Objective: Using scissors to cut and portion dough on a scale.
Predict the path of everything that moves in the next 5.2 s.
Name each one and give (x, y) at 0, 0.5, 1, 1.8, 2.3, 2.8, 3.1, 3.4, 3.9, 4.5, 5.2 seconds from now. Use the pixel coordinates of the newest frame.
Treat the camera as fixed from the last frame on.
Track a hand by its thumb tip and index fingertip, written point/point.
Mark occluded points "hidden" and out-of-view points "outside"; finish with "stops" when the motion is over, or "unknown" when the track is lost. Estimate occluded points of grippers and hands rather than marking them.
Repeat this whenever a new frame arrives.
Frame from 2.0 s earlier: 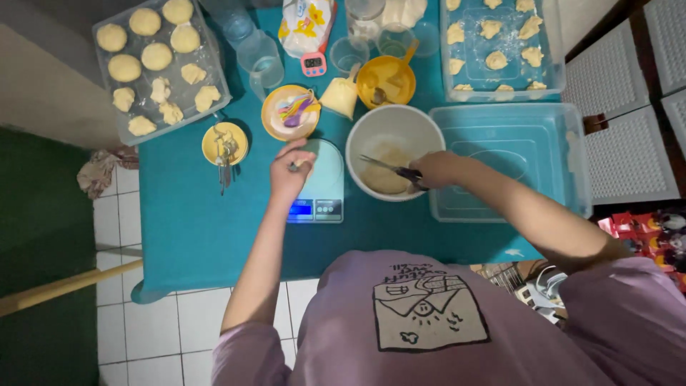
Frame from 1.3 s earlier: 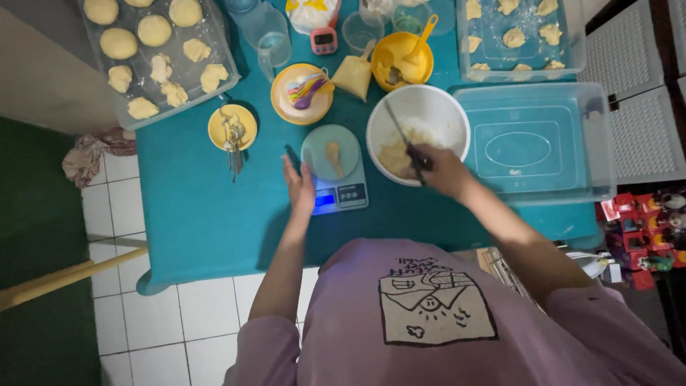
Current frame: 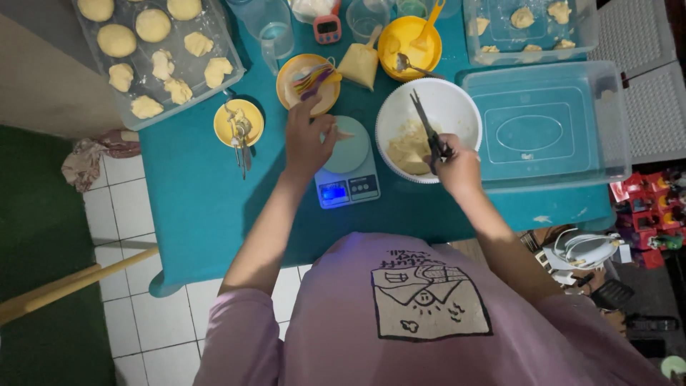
black-handled scissors: (431, 134) (389, 165) (369, 184) (356, 165) (370, 205) (383, 211) (377, 192) (377, 193) (373, 177) (374, 195) (381, 186)
small dough portion: (340, 134) (331, 154) (337, 152) (343, 157) (341, 154) (341, 154) (351, 159) (351, 160) (353, 157) (339, 155) (339, 155)
left hand: (334, 129)/(331, 120) (321, 145)/(323, 137) (335, 144)/(330, 143) (343, 132)/(336, 143) (422, 135)/(415, 119) (408, 140)/(411, 120) (345, 155)/(345, 147) (346, 150)/(346, 149) (352, 148)/(346, 146) (423, 146)/(418, 132) (356, 137)/(357, 131)
right hand: (427, 156)/(438, 140) (388, 188)/(389, 173) (375, 195)/(365, 208) (380, 158)/(344, 183) (380, 197)/(361, 218) (391, 204)/(377, 226) (392, 194)/(374, 219) (395, 189)/(371, 218) (398, 166)/(363, 196) (384, 182)/(367, 203) (397, 185)/(375, 210)

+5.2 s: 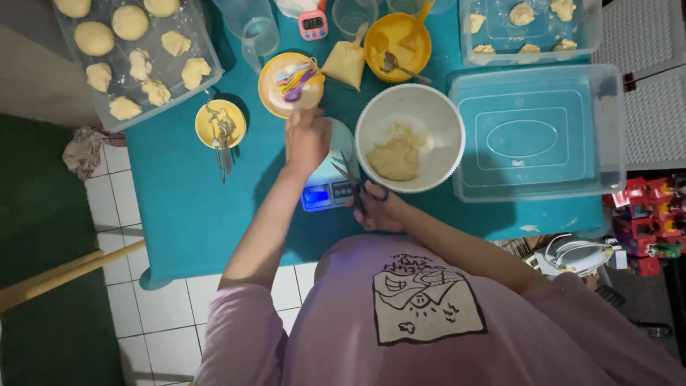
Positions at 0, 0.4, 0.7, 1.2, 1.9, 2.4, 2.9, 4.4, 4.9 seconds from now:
black-handled scissors: (355, 182) (354, 188) (390, 207) (448, 151) (426, 133) (398, 143) (402, 141) (395, 141) (392, 140)
small dough portion: (315, 150) (315, 150) (315, 150) (315, 150) (318, 144) (321, 138) (325, 155) (309, 137) (314, 154)
left hand: (331, 133)/(331, 127) (336, 150)/(323, 143) (355, 132)/(341, 120) (402, 139)/(399, 137) (333, 130)/(319, 112) (321, 146)/(308, 119) (322, 154)/(323, 148) (318, 142)/(306, 112) (313, 152)/(311, 130)
right hand: (370, 181)/(351, 206) (368, 186)/(350, 203) (396, 224)/(385, 215) (476, 163)/(482, 154) (447, 160)/(456, 141) (414, 166)/(411, 146) (408, 160)/(412, 144) (388, 164)/(400, 150) (386, 163)/(397, 147)

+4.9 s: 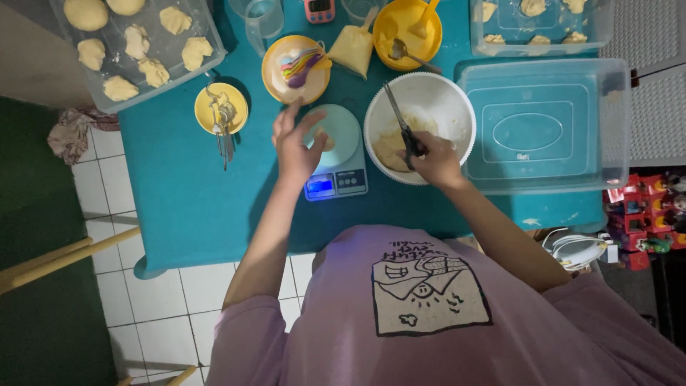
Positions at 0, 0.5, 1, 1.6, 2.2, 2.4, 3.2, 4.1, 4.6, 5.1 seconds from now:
black-handled scissors: (405, 130) (404, 130) (406, 131) (396, 146) (341, 174) (339, 169) (377, 208) (413, 177) (530, 95) (468, 83)
small dough portion: (325, 142) (330, 133) (330, 133) (330, 133) (330, 133) (330, 133) (330, 133) (337, 136) (500, 112) (497, 99)
left hand: (323, 140)/(323, 116) (316, 130)/(322, 123) (327, 130)/(321, 121) (312, 139)/(308, 139) (315, 144)/(309, 142) (315, 144)/(309, 143) (412, 131)/(418, 108) (343, 141)/(340, 132) (448, 156)/(456, 128) (415, 150)/(408, 133)
right hand: (398, 154)/(409, 137) (397, 154)/(409, 139) (398, 155)/(411, 139) (393, 171)/(399, 154) (354, 174)/(343, 203) (345, 166)/(337, 190) (365, 208)/(368, 218) (406, 210)/(406, 186) (516, 103)/(523, 98) (485, 91)/(487, 77)

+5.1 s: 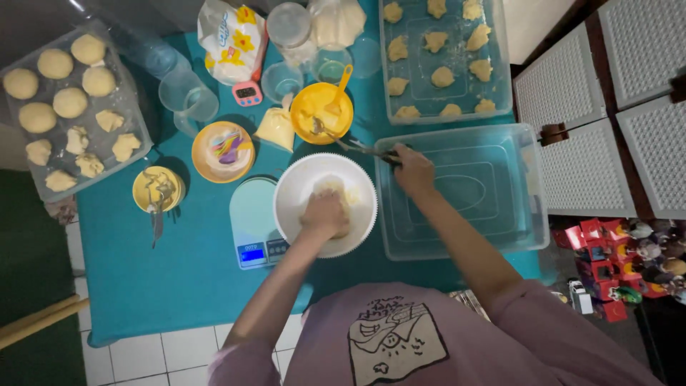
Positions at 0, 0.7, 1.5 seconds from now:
black-handled scissors: (381, 154) (349, 200) (342, 204)
small dough portion: (397, 171) (385, 157) (385, 157)
large dough lump: (336, 220) (329, 229) (322, 226)
left hand: (343, 215)/(337, 199) (332, 218)/(335, 214) (315, 219)/(324, 210)
right hand: (397, 160)/(396, 149) (345, 222)/(352, 202) (365, 205)/(360, 189)

